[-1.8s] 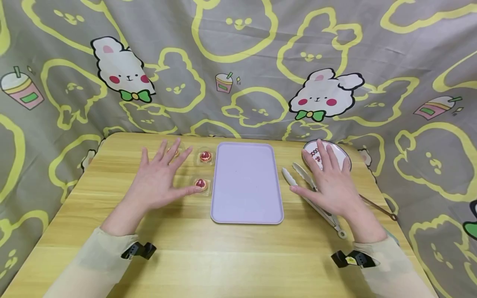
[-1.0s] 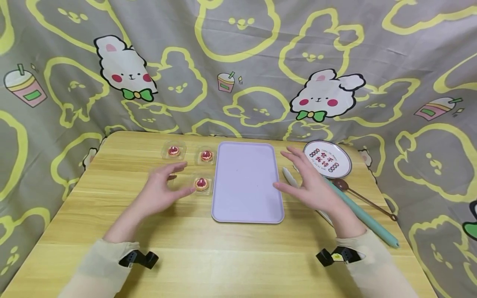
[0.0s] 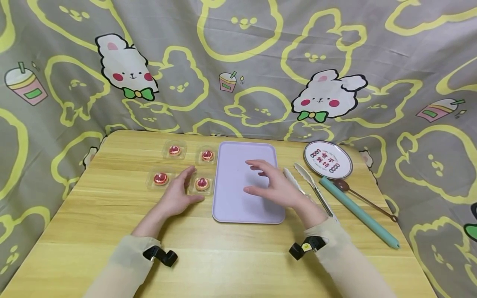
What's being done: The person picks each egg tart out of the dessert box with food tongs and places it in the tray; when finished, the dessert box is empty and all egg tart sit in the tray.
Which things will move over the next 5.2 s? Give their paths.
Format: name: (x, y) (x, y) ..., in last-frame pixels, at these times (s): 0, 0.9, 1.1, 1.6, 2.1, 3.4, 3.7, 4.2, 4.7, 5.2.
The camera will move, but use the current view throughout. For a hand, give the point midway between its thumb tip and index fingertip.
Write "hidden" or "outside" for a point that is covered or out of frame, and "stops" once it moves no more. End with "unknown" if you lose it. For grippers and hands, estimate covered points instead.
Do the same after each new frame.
clear plastic dome lid: (202, 183) (202, 183) (202, 183) (202, 183) (203, 183) (203, 182) (204, 179) (216, 178) (222, 180) (227, 181)
left hand: (198, 182) (200, 182) (200, 183) (200, 183) (200, 184) (200, 183) (200, 181) (209, 177) (216, 179) (220, 180)
right hand: (245, 176) (210, 180) (206, 182) (204, 183) (204, 184) (205, 181) (210, 179) (217, 178) (227, 183) (233, 180)

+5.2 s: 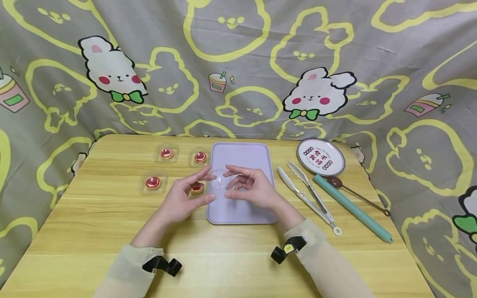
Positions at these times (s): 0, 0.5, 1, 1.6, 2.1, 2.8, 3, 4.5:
clear plastic dome lid: (219, 183) (220, 181) (217, 182) (219, 185) (218, 185) (211, 195) (208, 198) (190, 211)
left hand: (213, 182) (210, 180) (208, 183) (211, 185) (210, 188) (203, 193) (199, 197) (180, 212)
right hand: (226, 182) (228, 183) (230, 183) (230, 184) (228, 188) (221, 193) (217, 198) (198, 213)

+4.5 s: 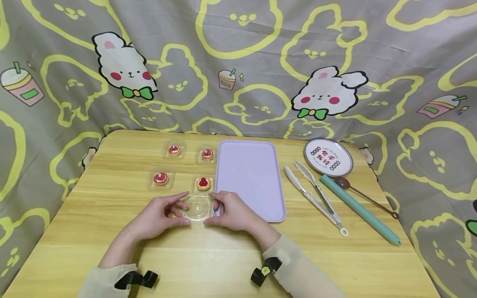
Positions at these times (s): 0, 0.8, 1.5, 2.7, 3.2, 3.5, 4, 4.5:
left hand: (188, 208) (187, 207) (174, 200) (157, 178) stops
right hand: (205, 210) (209, 209) (212, 204) (173, 174) (165, 177) (165, 180) stops

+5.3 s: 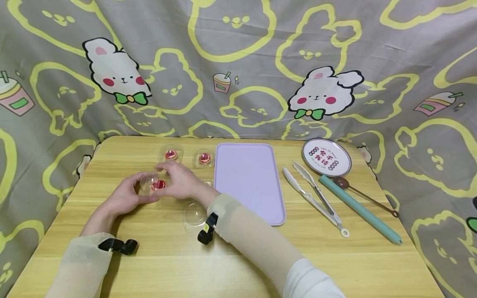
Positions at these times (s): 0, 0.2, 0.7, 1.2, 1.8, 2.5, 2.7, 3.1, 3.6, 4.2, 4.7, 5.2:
clear plastic dome lid: (152, 184) (151, 183) (157, 181) (182, 179) (206, 181) (226, 187) (224, 187) (225, 185) (224, 185) (225, 184) (215, 185) (193, 188)
left hand: (156, 187) (155, 187) (155, 185) (154, 181) (198, 181) (215, 188) (216, 188) (213, 186) (210, 193) (215, 190) (206, 189) (183, 192)
right hand: (151, 181) (149, 182) (159, 180) (184, 177) (212, 179) (232, 186) (233, 187) (234, 185) (237, 187) (234, 186) (224, 188) (204, 190)

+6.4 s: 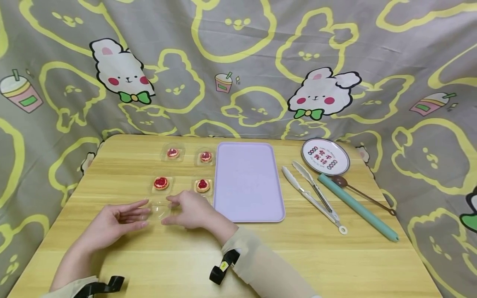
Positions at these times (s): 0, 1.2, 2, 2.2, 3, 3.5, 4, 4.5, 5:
left hand: (146, 214) (145, 214) (140, 203) (150, 195) (190, 160) (196, 158) (200, 156) stops
right hand: (162, 211) (164, 213) (183, 195) (191, 187) (211, 160) (209, 154) stops

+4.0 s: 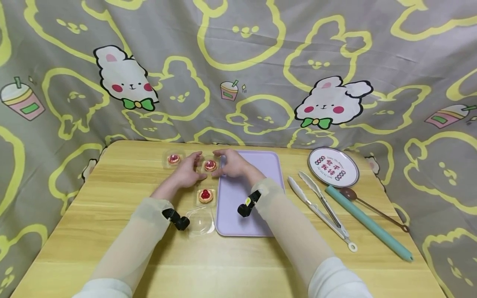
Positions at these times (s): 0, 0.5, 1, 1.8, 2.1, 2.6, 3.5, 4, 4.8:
clear plastic dome lid: (209, 165) (210, 164) (210, 164) (210, 164) (209, 164) (211, 165) (216, 173) (226, 181) (225, 186)
left hand: (204, 163) (205, 165) (206, 164) (206, 168) (205, 169) (205, 167) (213, 171) (218, 179) (213, 191)
right hand: (212, 164) (212, 163) (212, 164) (212, 166) (212, 165) (214, 164) (221, 172) (232, 180) (236, 185)

